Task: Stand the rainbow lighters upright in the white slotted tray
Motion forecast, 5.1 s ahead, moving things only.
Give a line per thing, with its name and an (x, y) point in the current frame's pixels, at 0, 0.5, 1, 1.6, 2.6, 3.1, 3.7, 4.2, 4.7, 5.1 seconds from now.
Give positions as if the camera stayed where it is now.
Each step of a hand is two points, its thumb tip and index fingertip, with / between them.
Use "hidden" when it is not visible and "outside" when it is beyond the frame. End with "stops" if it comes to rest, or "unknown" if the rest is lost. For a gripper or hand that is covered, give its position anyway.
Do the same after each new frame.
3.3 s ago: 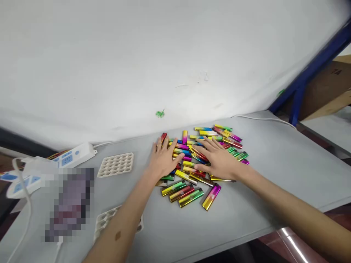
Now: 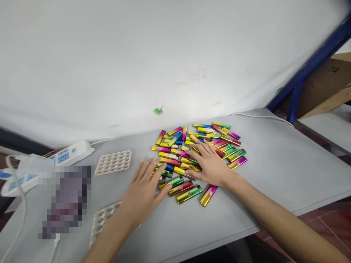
white slotted tray: (114, 221) (124, 225) (153, 215) (148, 219) (155, 232) (156, 228) (157, 225) (158, 228) (157, 238) (159, 251)
green and gold lighter: (189, 194) (189, 194) (189, 194) (189, 194) (210, 187) (217, 194) (226, 202) (231, 202) (224, 208) (138, 227)
left hand: (168, 184)/(165, 165) (139, 229)/(138, 199) (171, 219)/(161, 189) (147, 230)/(135, 201) (153, 232)/(140, 202) (153, 231)/(141, 203) (152, 229)/(140, 203) (152, 231)/(141, 204) (152, 242)/(137, 207) (155, 248)/(140, 212)
right hand: (186, 172)/(185, 151) (186, 168)/(186, 150) (191, 159)/(189, 149) (196, 199)/(194, 190) (200, 193)/(203, 184) unknown

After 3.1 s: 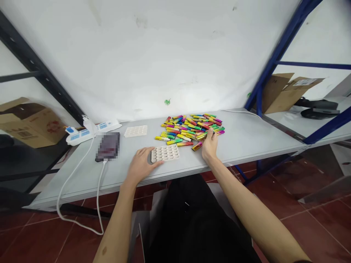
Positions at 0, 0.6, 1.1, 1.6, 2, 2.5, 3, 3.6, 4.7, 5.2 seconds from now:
green and gold lighter: (201, 137) (206, 141) (208, 139) (204, 141) (157, 144) (153, 149) stops
left hand: (162, 160)/(155, 149) (162, 160)/(154, 149) (162, 160)/(154, 149) (162, 164)/(153, 149) (163, 167)/(155, 150) (163, 166)/(155, 152) (162, 164)/(153, 150) stops

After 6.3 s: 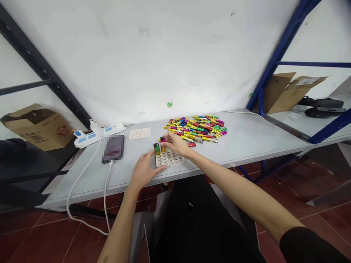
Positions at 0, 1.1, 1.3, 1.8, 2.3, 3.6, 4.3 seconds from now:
red and gold lighter: (190, 145) (190, 145) (190, 145) (194, 142) hidden (199, 141) (167, 144)
right hand: (159, 144)/(163, 141) (178, 143)/(179, 144) (195, 148)/(194, 144) (196, 144)/(199, 144) unknown

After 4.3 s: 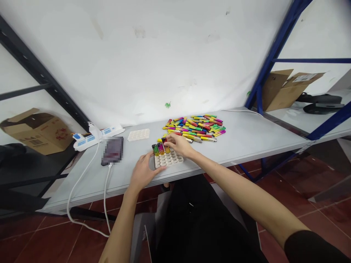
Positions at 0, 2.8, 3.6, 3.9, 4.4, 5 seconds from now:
silver and gold lighter: hidden (198, 138) (178, 143) (171, 146) stops
right hand: (164, 143)/(164, 141) (198, 130)/(199, 144) (176, 139)/(178, 140) (168, 142)/(167, 139) (176, 143)/(176, 144) (195, 136)/(195, 134)

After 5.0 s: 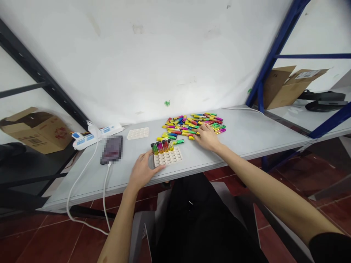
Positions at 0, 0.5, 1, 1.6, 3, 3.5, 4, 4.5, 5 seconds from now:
blue and gold lighter: hidden hidden (190, 124) (192, 127) (195, 136) (194, 136) (192, 136) (176, 143) (175, 143)
right hand: (195, 135)/(194, 132) (191, 127)/(190, 127) (187, 128)/(188, 124) (185, 128)/(189, 130) (196, 127)/(197, 141) unknown

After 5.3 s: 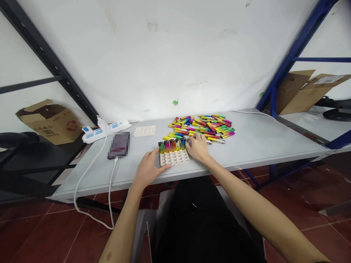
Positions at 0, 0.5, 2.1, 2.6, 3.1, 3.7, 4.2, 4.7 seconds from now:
green and gold lighter: (188, 141) (193, 139) (202, 140) (191, 138) (163, 149) stops
gold metallic lighter: (218, 141) (218, 141) (218, 141) (218, 141) (218, 141) (218, 141) (215, 140) (204, 139)
left hand: (170, 165)/(161, 149) (170, 165)/(160, 150) (169, 163)/(163, 160) (169, 163)/(162, 160) (169, 164)/(160, 157) (168, 163)/(160, 158) (169, 163)/(159, 153) (168, 163)/(160, 154)
right hand: (188, 142)/(186, 141) (195, 135)/(195, 134) (205, 132)/(203, 147) (187, 139)/(187, 140) (163, 151)/(162, 148) (179, 144)/(185, 149) (210, 145)/(212, 141) (206, 140)/(209, 140)

